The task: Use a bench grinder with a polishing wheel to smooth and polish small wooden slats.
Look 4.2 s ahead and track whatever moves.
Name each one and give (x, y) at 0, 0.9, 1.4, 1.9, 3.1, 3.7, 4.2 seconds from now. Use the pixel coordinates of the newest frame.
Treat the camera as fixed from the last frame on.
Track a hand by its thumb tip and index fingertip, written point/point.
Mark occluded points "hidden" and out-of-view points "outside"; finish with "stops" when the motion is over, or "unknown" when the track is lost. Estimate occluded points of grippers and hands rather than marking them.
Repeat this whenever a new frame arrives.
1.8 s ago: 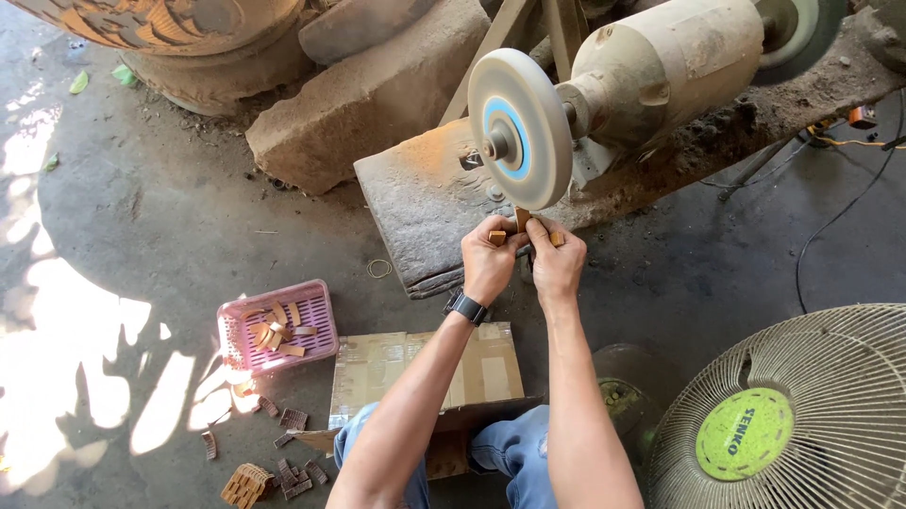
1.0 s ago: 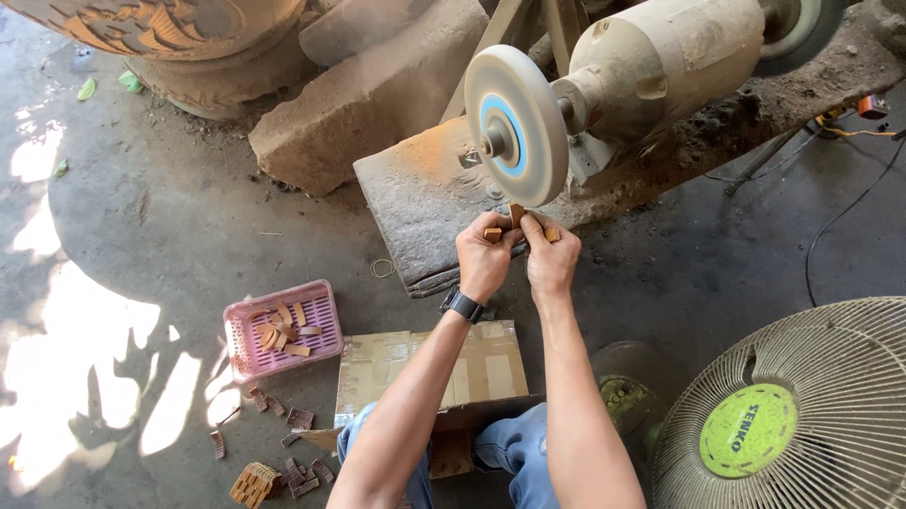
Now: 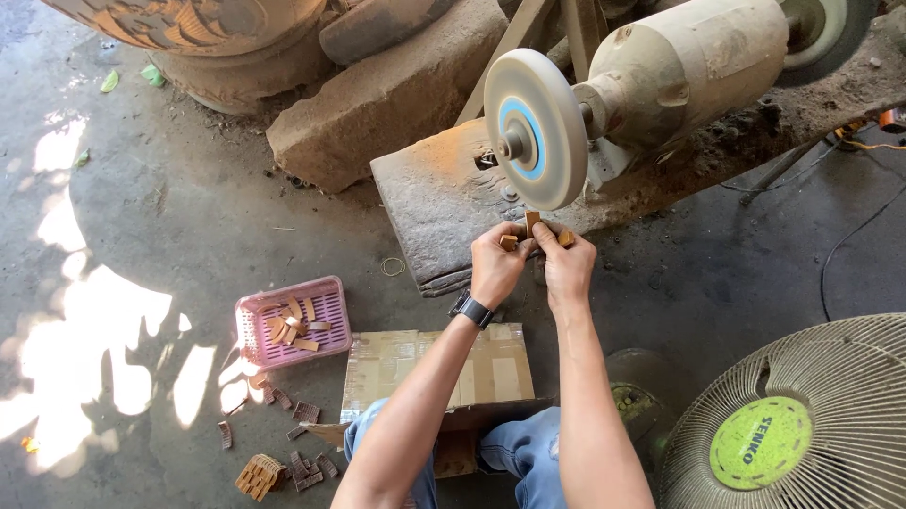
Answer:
left hand: (533, 238)/(529, 234) (535, 236)/(528, 230) (536, 238)/(530, 231) (539, 238)/(533, 231) (540, 236)/(534, 230) (533, 235)/(529, 228) (524, 237)/(508, 217)

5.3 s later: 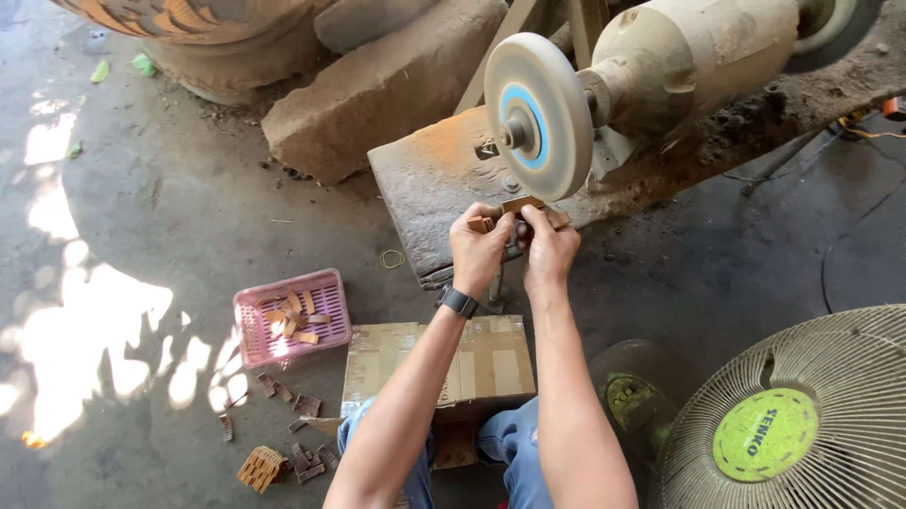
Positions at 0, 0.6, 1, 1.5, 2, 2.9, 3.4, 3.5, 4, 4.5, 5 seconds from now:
small curved wooden slat: (521, 205) (530, 214) (529, 217) (531, 207) (526, 210) (538, 209) (520, 208) (527, 208) (530, 210) (532, 213) (544, 208)
bunch of brown wooden slats: (480, 223) (498, 222) (496, 224) (488, 226) (485, 230) (507, 217) (484, 225) (493, 221) (494, 224) (494, 230) (502, 227)
bunch of tan wooden slats: (558, 219) (576, 221) (575, 225) (559, 223) (553, 226) (593, 215) (562, 211) (571, 212) (565, 216) (563, 219) (582, 219)
left hand: (509, 213)/(504, 219) (535, 215)/(523, 222) (533, 216)/(522, 223) (523, 220)/(513, 227) (520, 228)/(504, 232) (540, 206)/(543, 208) (513, 216)/(505, 213) (529, 214)/(520, 218) (530, 218)/(521, 222) (529, 226)/(517, 228) (539, 222)/(526, 224)
right hand: (530, 206)/(533, 210) (552, 215)/(546, 196) (545, 217)/(539, 206) (536, 224)/(532, 203) (533, 217)/(527, 208) (568, 204)/(568, 200) (540, 206)/(533, 210) (550, 209)/(544, 207) (548, 216)/(542, 207) (544, 220)/(539, 211) (563, 218)/(555, 206)

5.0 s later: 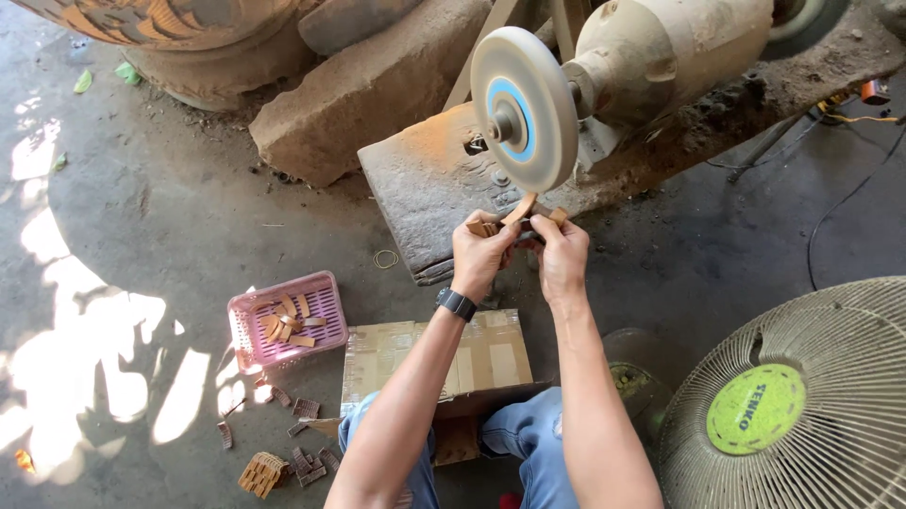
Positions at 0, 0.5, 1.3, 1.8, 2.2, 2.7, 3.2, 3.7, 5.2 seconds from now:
small curved wooden slat: (521, 208) (525, 218) (523, 238) hidden hidden hidden hidden hidden hidden
bunch of brown wooden slats: (481, 229) (486, 236) (499, 268) (496, 240) (506, 239) (497, 237) (496, 237) (496, 239) (504, 234)
bunch of tan wooden slats: (558, 216) (550, 217) (566, 223) (558, 228) (557, 229) (547, 228) (546, 229) (547, 231) (555, 227)
left hand: (517, 222)/(505, 225) (521, 232)/(508, 235) (505, 225)/(520, 244) (521, 241)/(514, 235) (521, 233)/(514, 225) (512, 233)/(507, 226) (513, 233)/(508, 225) (514, 234)/(509, 226) (520, 230)/(517, 223)
right hand: (539, 217)/(532, 206) (537, 215)/(531, 208) (540, 217)/(538, 217) (529, 221)/(527, 220) (530, 219)/(529, 211) (519, 219)/(518, 213) (518, 220)/(517, 213) (519, 220)/(518, 214) (527, 215)/(526, 207)

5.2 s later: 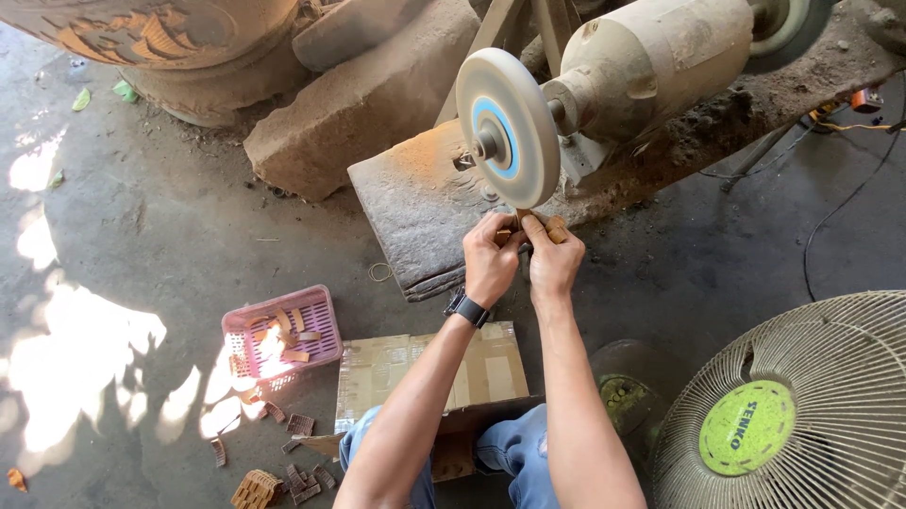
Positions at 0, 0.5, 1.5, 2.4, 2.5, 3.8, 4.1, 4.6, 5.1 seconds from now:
bunch of brown wooden slats: (504, 236) (499, 235) (504, 235) (487, 246) (472, 238) (486, 235) (483, 233) (485, 230) (497, 230)
left hand: (520, 232)/(518, 224) (516, 232)/(512, 223) (522, 231)/(518, 224) (510, 245)/(501, 238) (498, 231)/(495, 231) (517, 224)/(510, 227) (512, 222)/(503, 229) (515, 218)/(509, 225) (526, 219)/(517, 224)

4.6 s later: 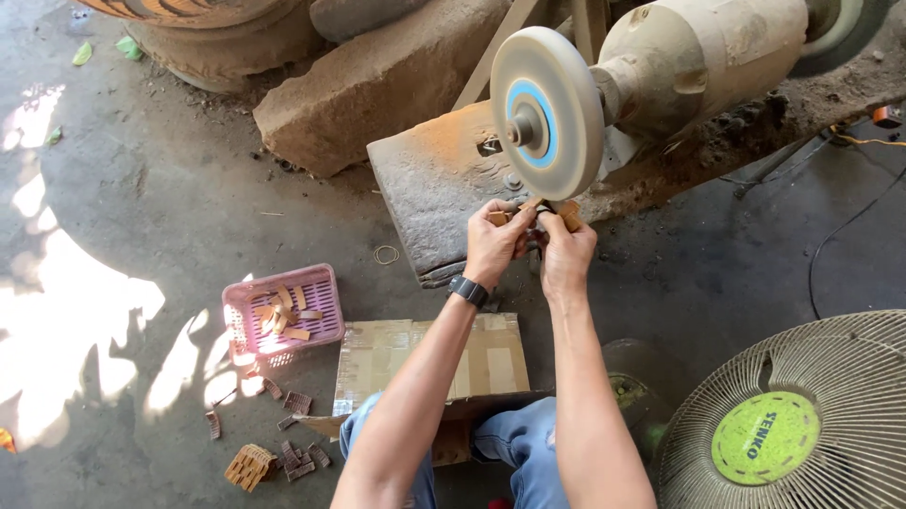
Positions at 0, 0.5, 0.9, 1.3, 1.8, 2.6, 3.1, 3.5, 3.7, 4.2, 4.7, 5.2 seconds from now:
small curved wooden slat: (529, 206) (541, 209) (536, 210) (537, 211) (534, 217) (527, 197) (529, 205) (532, 198) (534, 201) (537, 207) (540, 205) (555, 220)
bunch of brown wooden slats: (498, 218) (511, 218) (499, 226) (498, 232) (504, 227) (486, 214) (498, 212) (494, 212) (502, 210) (505, 216) (506, 216) (510, 233)
bunch of tan wooden slats: (569, 215) (585, 218) (567, 224) (565, 224) (559, 228) (565, 213) (575, 211) (567, 211) (580, 213) (583, 219) (587, 218) (568, 236)
left hand: (531, 208)/(524, 214) (542, 209)/(532, 214) (531, 220)/(519, 223) (532, 229)/(519, 232) (530, 220)/(528, 209) (515, 203)/(514, 207) (534, 204)/(523, 207) (530, 207)/(518, 209) (538, 204)/(524, 206) (540, 210)/(527, 213) (542, 211)/(527, 215) (535, 237)/(525, 238)
right hand: (546, 212)/(543, 204) (561, 213)/(555, 203) (541, 223)/(536, 213) (541, 216)/(538, 216) (538, 231)/(539, 227) (540, 199)/(541, 202) (549, 204)/(543, 194) (543, 208)/(540, 196) (554, 204)/(548, 195) (556, 210)/(550, 197) (558, 213)/(555, 195) (562, 216)/(559, 211)

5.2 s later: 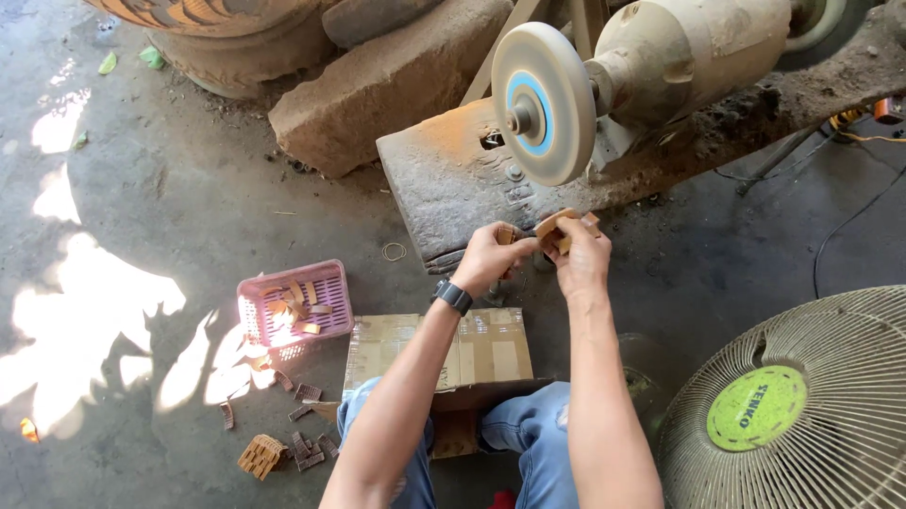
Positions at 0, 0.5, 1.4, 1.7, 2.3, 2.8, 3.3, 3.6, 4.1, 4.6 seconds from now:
bunch of brown wooden slats: (510, 235) (522, 249) hidden hidden hidden hidden hidden hidden hidden hidden
bunch of tan wooden slats: (566, 238) (569, 227) (573, 218) (572, 221) (568, 221) (566, 222) (571, 223) (574, 224) stops
left hand: (534, 239)/(525, 240) (537, 233)/(529, 237) (532, 226)/(530, 220) (531, 226)/(526, 221) (527, 225)/(522, 221) (526, 225)/(522, 220) (530, 226)/(525, 222) (534, 225)/(529, 221) stops
right hand: (560, 218)/(558, 213) (540, 222)/(539, 226) (539, 213)/(538, 207) (539, 214)/(539, 208) (537, 210)/(535, 206) (536, 210)/(535, 208) (540, 212)/(539, 209) (543, 211)/(542, 209) stops

